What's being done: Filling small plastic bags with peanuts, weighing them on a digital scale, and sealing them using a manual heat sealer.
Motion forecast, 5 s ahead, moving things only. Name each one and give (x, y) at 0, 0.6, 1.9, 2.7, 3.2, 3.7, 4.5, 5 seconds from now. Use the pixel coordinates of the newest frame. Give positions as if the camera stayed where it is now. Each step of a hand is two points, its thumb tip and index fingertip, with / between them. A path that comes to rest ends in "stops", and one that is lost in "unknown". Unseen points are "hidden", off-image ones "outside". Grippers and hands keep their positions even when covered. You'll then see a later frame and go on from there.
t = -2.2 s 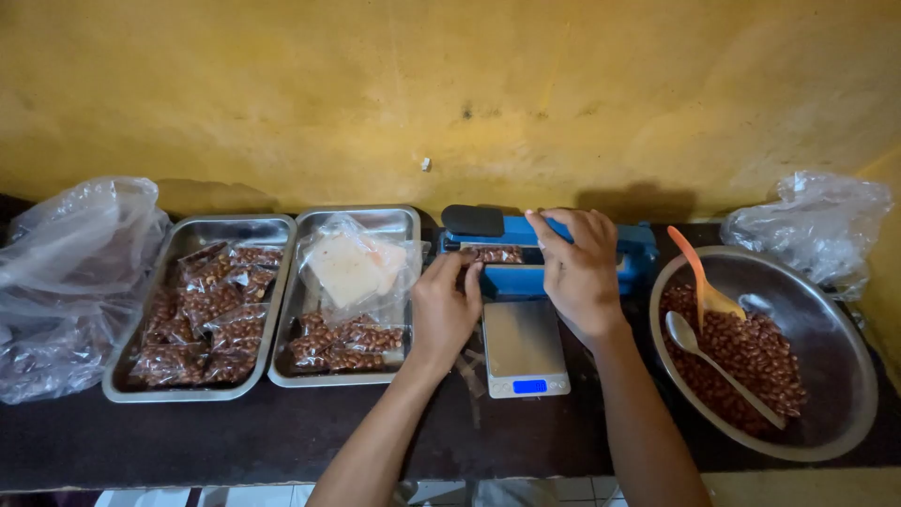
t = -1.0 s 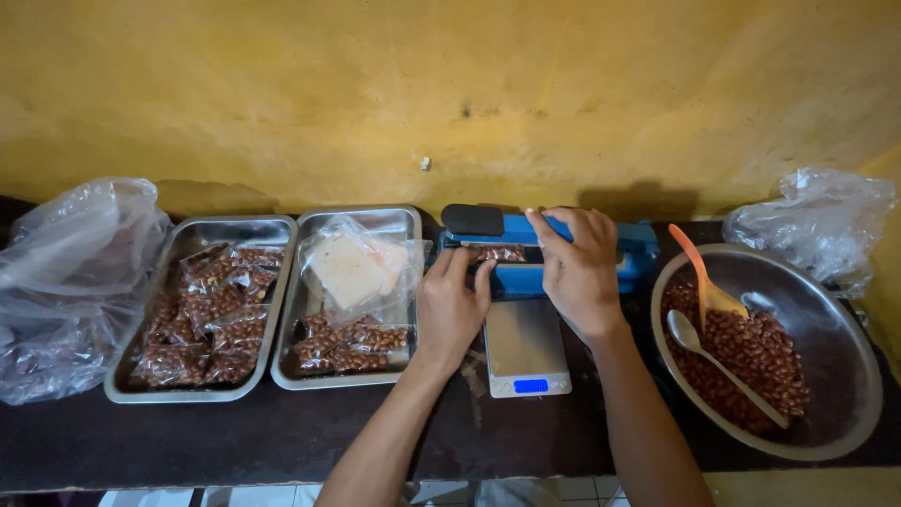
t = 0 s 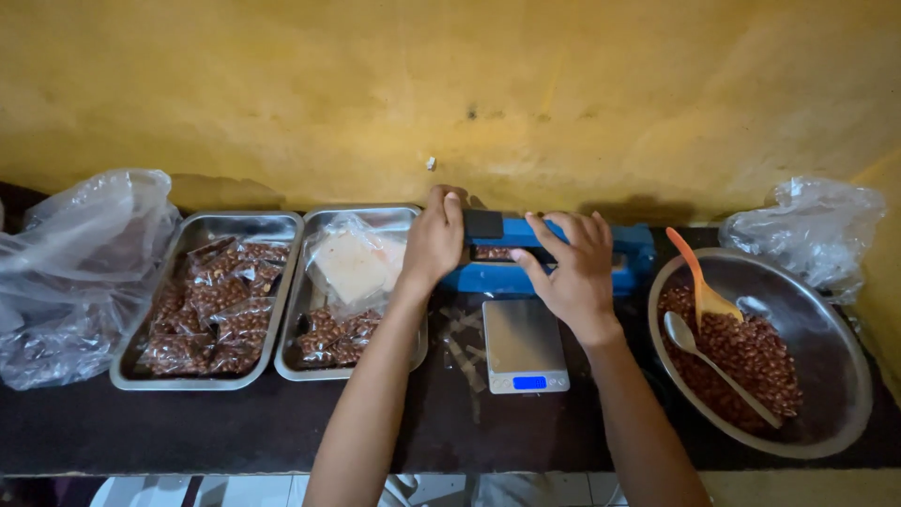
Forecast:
right hand: (515, 255)/(530, 219) (499, 262)/(506, 254) (525, 248)/(533, 249) (528, 256)/(518, 249) (477, 339)/(474, 333) (479, 326)/(467, 325) (519, 261)/(511, 248) (517, 260)/(512, 248)

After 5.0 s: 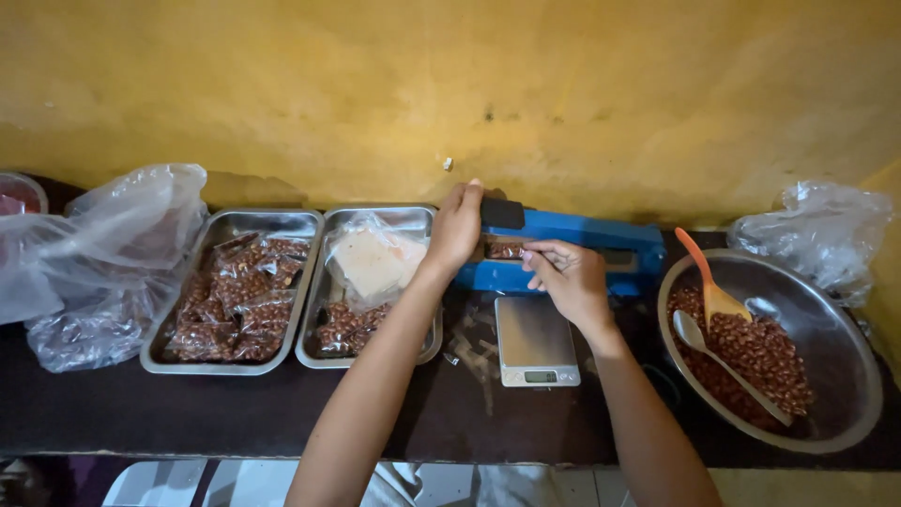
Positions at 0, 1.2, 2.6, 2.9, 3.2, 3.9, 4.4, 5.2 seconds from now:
small clear bag of peanuts: (507, 251) (513, 247) (502, 264) (504, 265) (509, 265) (508, 268) (507, 270) (511, 277)
left hand: (482, 177)/(485, 189) (491, 252)/(495, 239) (496, 269)/(498, 269) (484, 272)/(484, 263) (489, 268)/(493, 250) (490, 267)/(492, 266) (503, 274)/(504, 271) (506, 280)/(507, 276)
right hand: (529, 256)/(524, 245) (537, 248)/(532, 256) (512, 271)/(511, 267) (535, 262)/(534, 261) (533, 264)/(525, 266) (523, 271)/(522, 267) (512, 279)/(513, 273) (512, 283)/(514, 281)

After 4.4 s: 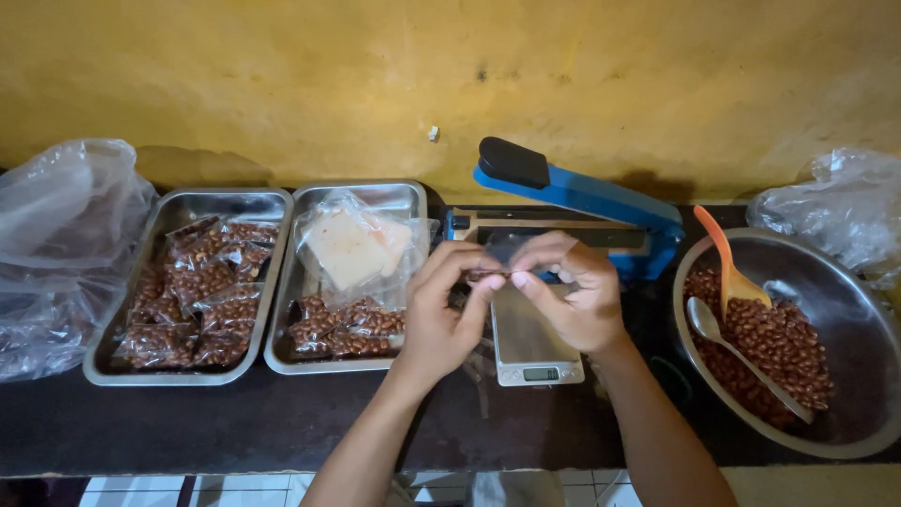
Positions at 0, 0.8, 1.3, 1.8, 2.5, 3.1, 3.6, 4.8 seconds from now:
small clear bag of peanuts: (504, 268) (507, 273) (513, 275) (513, 270) (499, 262) (508, 237) stops
left hand: (499, 272)/(500, 268) (502, 276)/(504, 271) (490, 270)/(495, 267) (488, 268)/(490, 259) (479, 260)/(462, 236) (491, 249)/(495, 234) stops
right hand: (510, 275)/(511, 268) (509, 279)/(512, 277) (541, 272)/(535, 273) (547, 265)/(540, 269) (522, 261)/(516, 257) (525, 249)/(537, 232) (562, 241)/(564, 231) (570, 213)/(554, 196)

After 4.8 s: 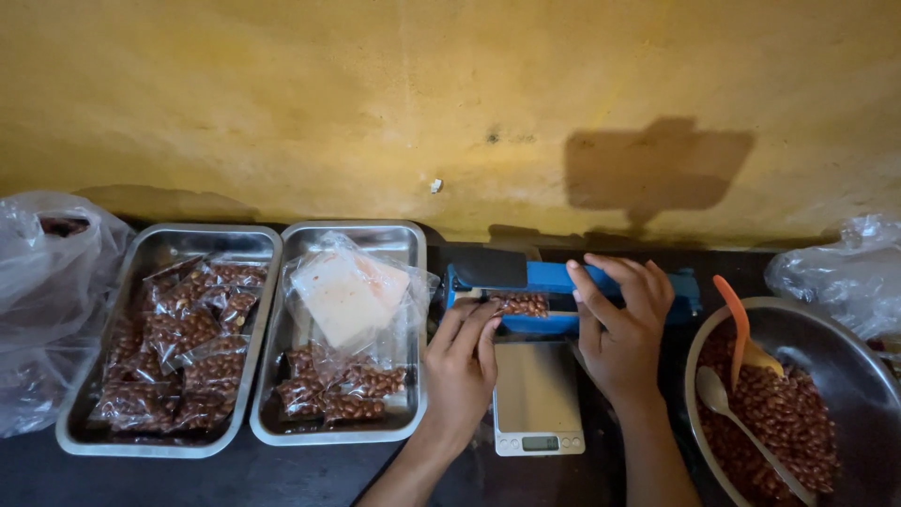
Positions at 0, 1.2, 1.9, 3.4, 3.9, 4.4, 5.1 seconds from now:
left hand: (492, 320)/(498, 305) (491, 319)/(497, 304) (491, 318)/(498, 305) (472, 224)/(479, 215) (470, 231)/(490, 225) (475, 233)/(495, 231) (474, 234)/(500, 233)
right hand: (584, 287)/(568, 268) (586, 287)/(567, 270) (586, 288)/(570, 267) (587, 293)/(564, 265) (588, 292)/(564, 271) (556, 315)/(554, 320) (545, 319)/(529, 332)

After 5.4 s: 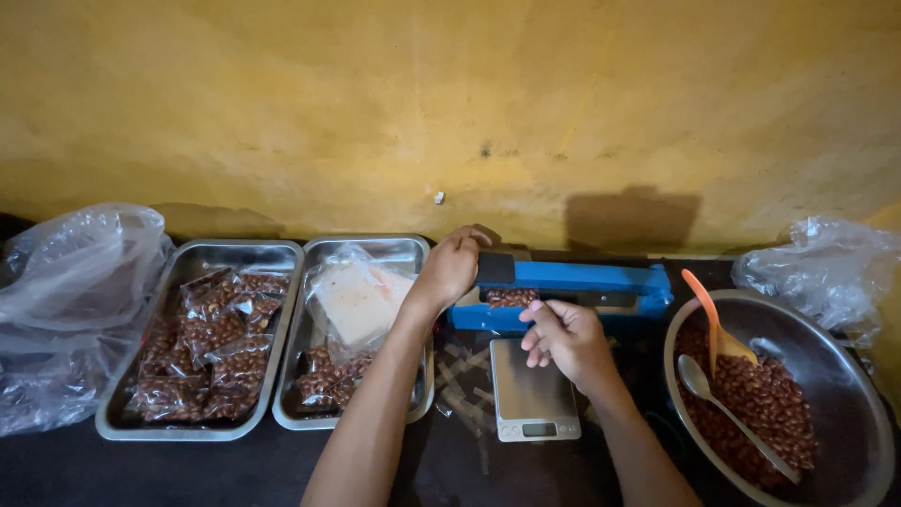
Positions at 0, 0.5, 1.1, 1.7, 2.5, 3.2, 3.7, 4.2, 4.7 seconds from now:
left hand: (470, 237)/(497, 241) (469, 239)/(496, 242) (471, 238)/(500, 241) (469, 240)/(498, 237) (481, 202)/(474, 203) (499, 308)/(489, 281) (505, 308)/(497, 280) (493, 309)/(480, 274) (492, 314)/(495, 294)
right hand: (534, 306)/(519, 321) (537, 300)/(520, 317) (535, 299)/(528, 318) (540, 293)/(542, 319) (541, 294)/(529, 311) (536, 297)/(529, 307) (540, 293)/(532, 304) (530, 301)/(523, 299) (532, 311)/(530, 293)

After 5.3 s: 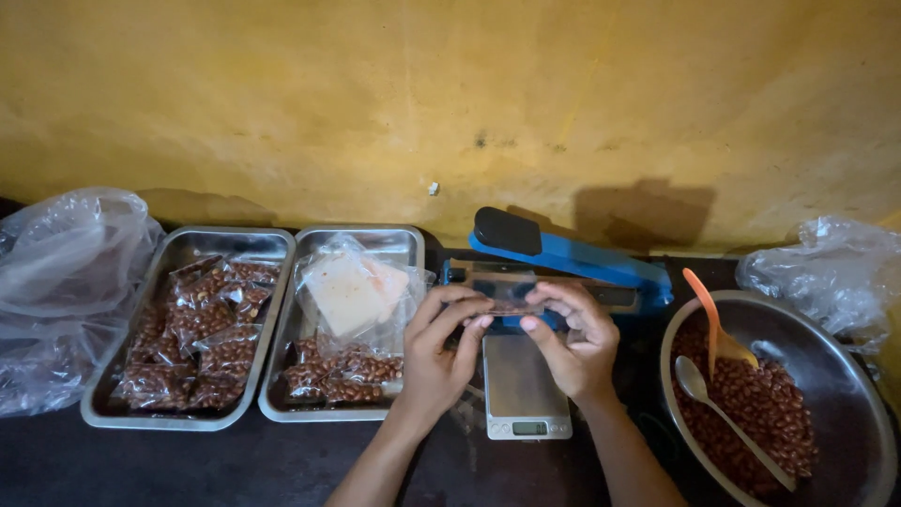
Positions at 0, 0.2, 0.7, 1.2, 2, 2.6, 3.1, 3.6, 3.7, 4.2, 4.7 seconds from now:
small clear bag of peanuts: (507, 304) (507, 308) (506, 319) (507, 327) (512, 328) (518, 316) (514, 320) (517, 353) (526, 376) (544, 374) (534, 383)
left hand: (484, 311)/(494, 302) (490, 313)/(498, 306) (495, 321)/(498, 318) (490, 326)/(490, 320) (496, 322)/(498, 315) (498, 323)/(483, 319) (504, 329)/(499, 305) (510, 349)/(521, 319) (515, 354)/(528, 325) (534, 374)/(551, 345) (529, 365)/(529, 366)
right hand: (524, 318)/(539, 287) (518, 315)/(525, 304) (515, 318)/(514, 313) (525, 321)/(527, 322) (529, 317)/(526, 327) (548, 309)/(541, 317) (533, 314)/(529, 281) (539, 344)/(533, 350) (543, 360)/(537, 365) (546, 359)/(562, 361) (552, 371)/(553, 363)

